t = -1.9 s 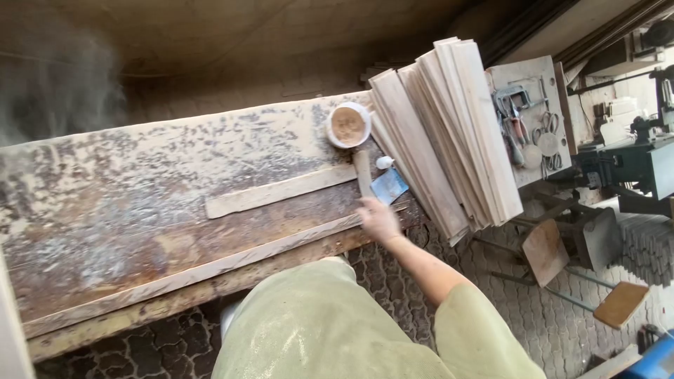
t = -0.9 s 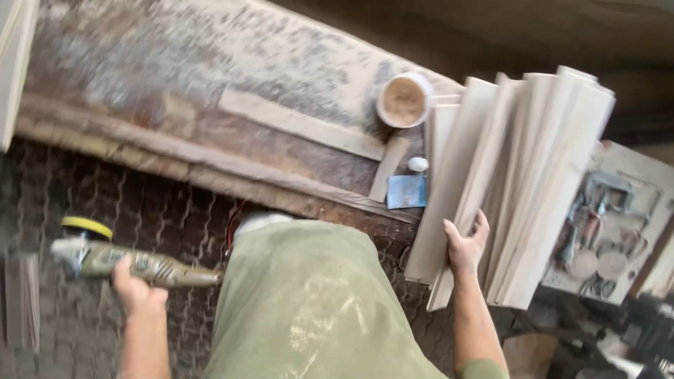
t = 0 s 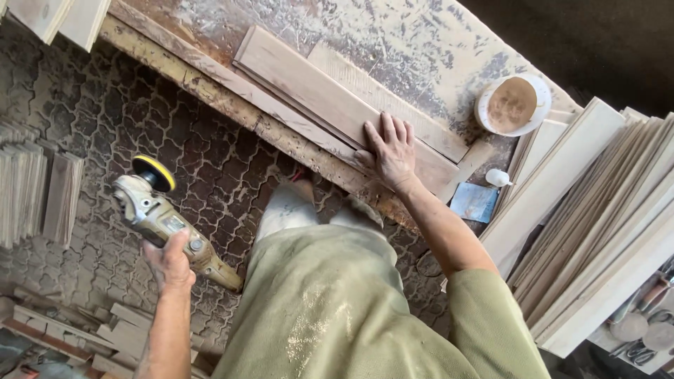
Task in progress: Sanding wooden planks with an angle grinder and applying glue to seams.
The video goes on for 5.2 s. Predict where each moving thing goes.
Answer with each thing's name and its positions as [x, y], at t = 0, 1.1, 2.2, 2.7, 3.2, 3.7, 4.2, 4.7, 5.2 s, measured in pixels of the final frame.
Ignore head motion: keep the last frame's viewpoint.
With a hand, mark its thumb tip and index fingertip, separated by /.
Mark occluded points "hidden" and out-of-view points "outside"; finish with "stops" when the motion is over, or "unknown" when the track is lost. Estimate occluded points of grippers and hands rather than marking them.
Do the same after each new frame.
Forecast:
angle grinder with yellow sanding disc: [168, 226] [283, 123] [248, 118] [346, 167] [344, 170] [238, 121] [192, 115] [211, 121] [333, 168]
pinkish wooden plank: [342, 111] [362, 131] [340, 134] [330, 120] [327, 116] [329, 114] [330, 112] [334, 115] [325, 111]
left hand: [194, 223]/[167, 216] [295, 147]/[269, 120] [256, 146]/[230, 118] [343, 193]/[324, 160] [336, 193]/[323, 164] [246, 152]/[217, 122] [211, 143]/[182, 120] [221, 148]/[194, 119] [330, 193]/[312, 164]
right hand: [356, 153]/[366, 121] [425, 218]/[435, 204] [444, 184]/[453, 204] [460, 180]/[453, 195] [440, 176]/[450, 193] [450, 170]/[455, 192] [448, 170]/[455, 191] [451, 165]/[459, 190] [441, 170]/[445, 187]

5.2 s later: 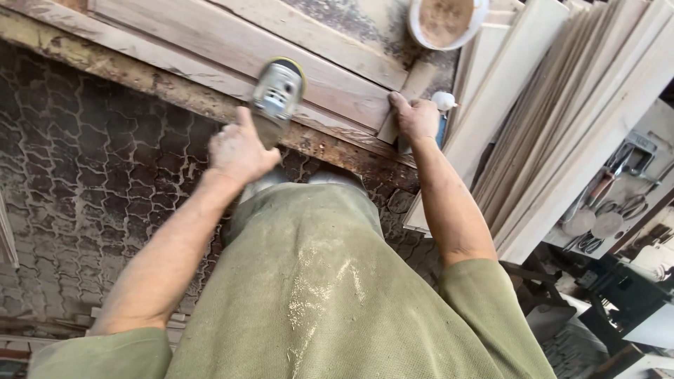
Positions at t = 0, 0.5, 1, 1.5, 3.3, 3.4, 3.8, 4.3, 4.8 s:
angle grinder with yellow sanding disc: [269, 121] [300, 135] [82, 83] [321, 145] outside outside outside outside [22, 151]
pinkish wooden plank: [242, 53] [245, 56] [248, 60] [253, 50] outside outside outside hidden hidden
pale wooden plank: [495, 105] [495, 105] [495, 105] [495, 105] [495, 105] [495, 105] [495, 105] [500, 104] [513, 93]
left hand: [272, 151]/[243, 122] [293, 160]/[274, 128] [115, 111]/[59, 79] [311, 171]/[295, 134] outside outside unknown
right hand: [391, 100]/[399, 119] [392, 98]/[400, 117] [396, 97]/[408, 121] [391, 99]/[398, 117] outside outside [160, 103]/[161, 90] [430, 154]/[483, 150] [429, 174]/[485, 160]

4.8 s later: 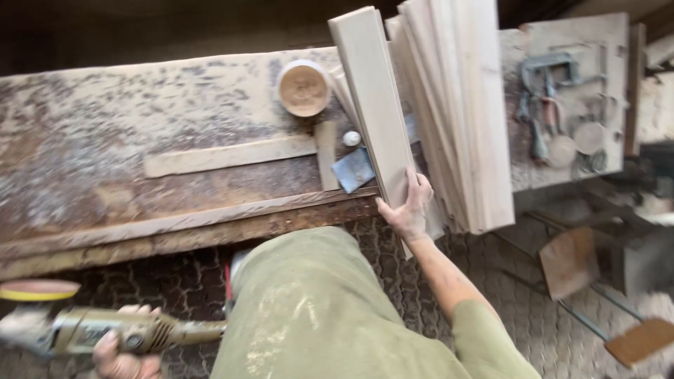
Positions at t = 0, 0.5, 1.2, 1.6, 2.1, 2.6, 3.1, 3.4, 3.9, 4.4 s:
angle grinder with yellow sanding disc: [105, 331] [94, 345] [78, 333] [108, 240] [226, 208] [336, 195] [324, 195] [230, 202] [260, 209] [305, 219]
pale wooden plank: [381, 121] [236, 182] [213, 176] [238, 180] stops
left hand: [110, 337]/[125, 307] [121, 354]/[107, 331] [90, 344]/[67, 332] [139, 251]/[112, 241] [235, 231]/[201, 221] [330, 220]/[308, 205] [316, 222]/[291, 206] [222, 228]/[189, 217] [259, 236]/[223, 223] [304, 245]/[278, 227]
right hand: [379, 201]/[409, 168] [284, 197]/[257, 177] [287, 186]/[283, 169] [324, 206]/[326, 181] [324, 207]/[325, 192] [365, 201]/[367, 189] [362, 199]/[364, 187] [364, 203]/[365, 189] stops

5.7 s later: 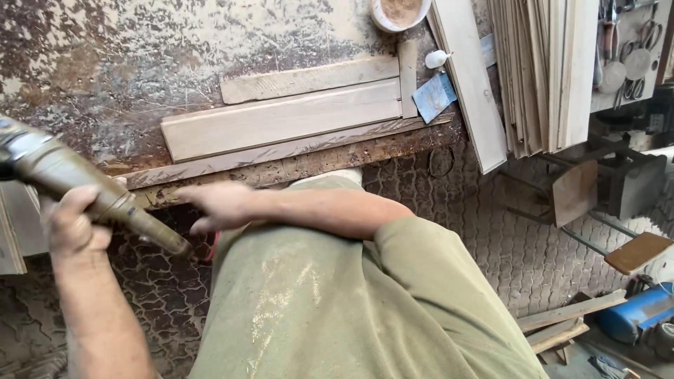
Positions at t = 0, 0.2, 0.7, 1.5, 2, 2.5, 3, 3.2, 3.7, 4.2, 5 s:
angle grinder with yellow sanding disc: [68, 177] [76, 166] [89, 151] [111, 174] [111, 174] [111, 174] [111, 174] [111, 174] [111, 174] [111, 174] hidden
pale wooden plank: [284, 119] [284, 119] [284, 119] [239, 135] [256, 135] [257, 135] [238, 127] [254, 130] [278, 123] stops
small white glue bottle: [436, 59] [436, 59] [436, 59] [436, 59] [436, 59] [436, 59] [436, 59] [436, 59] [436, 59] [436, 59] [413, 140]
left hand: [94, 188]/[69, 147] [106, 173]/[63, 170] [138, 168]/[130, 174] [95, 128]/[87, 150] [114, 136]/[98, 175] [193, 142]/[131, 141] [160, 116]/[112, 125] [167, 116]/[134, 122] [270, 124]/[258, 120] [346, 132]/[327, 128] [396, 173]/[394, 161]
right hand: [194, 230]/[172, 191] [281, 179]/[282, 153] [338, 187]/[345, 172] [322, 141]/[316, 148] [334, 139]/[329, 152] [345, 140]/[341, 153] [338, 147]/[339, 153] [306, 154]/[314, 116] [329, 140]/[321, 117] [411, 108]/[422, 97] [418, 147]/[417, 143]

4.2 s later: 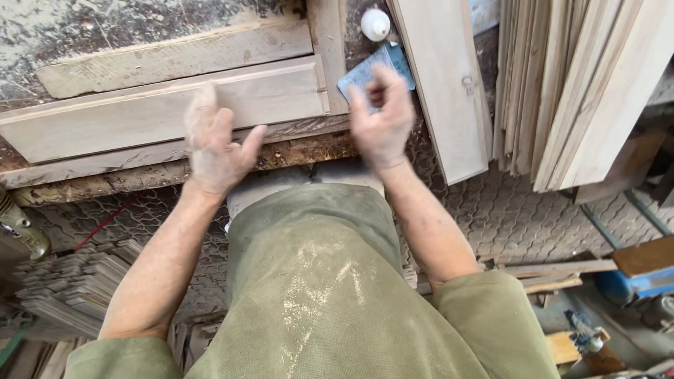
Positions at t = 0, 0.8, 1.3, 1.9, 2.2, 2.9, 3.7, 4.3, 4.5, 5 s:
small white glue bottle: [375, 24] [331, 170] [333, 252] [343, 275] [348, 286] hidden [308, 214] [284, 118] [299, 118] [272, 84]
left hand: [268, 125]/[239, 122] [331, 190]/[327, 174] [327, 284]/[314, 277] [341, 318]/[328, 311] [330, 317]/[314, 315] [339, 316]/[321, 317] [300, 243]/[297, 226] [301, 118]/[280, 113] [313, 106]/[292, 96] [276, 63]/[271, 77]
right hand: [354, 84]/[368, 66] [346, 171]/[345, 163] [332, 282]/[340, 273] [354, 326]/[361, 326] [411, 331]/[407, 328] [351, 315]/[363, 317] [455, 197]/[458, 199] [396, 50]/[391, 32] outside outside

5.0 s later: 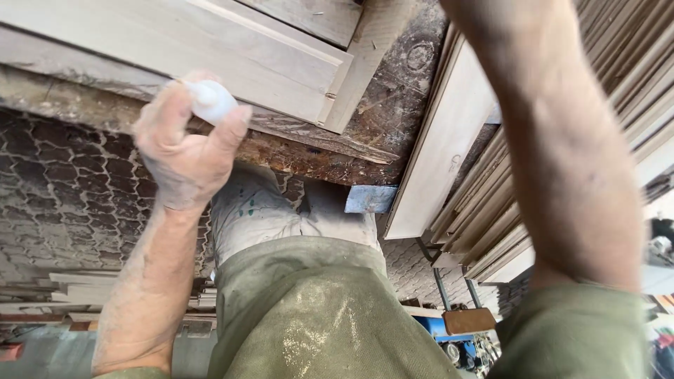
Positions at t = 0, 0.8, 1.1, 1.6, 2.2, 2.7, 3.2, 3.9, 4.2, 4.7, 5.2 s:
small white glue bottle: [212, 101] [261, 76] [260, 80] [304, 152] [308, 145] [315, 148] [315, 147] [289, 139] [198, 37] [204, 40] [228, 20]
left hand: [243, 109]/[222, 110] [294, 89]/[272, 67] [282, 94]/[268, 74] [315, 158]/[299, 171] [319, 150]/[300, 166] [332, 153]/[307, 168] [331, 152]/[307, 169] [297, 138]/[278, 163] [214, 43]/[214, 53] [224, 46]/[218, 51] [251, 32]/[238, 29]
right hand: outside/[416, 21] [280, 161]/[338, 108] [279, 155]/[335, 104] [386, 148]/[422, 124] stops

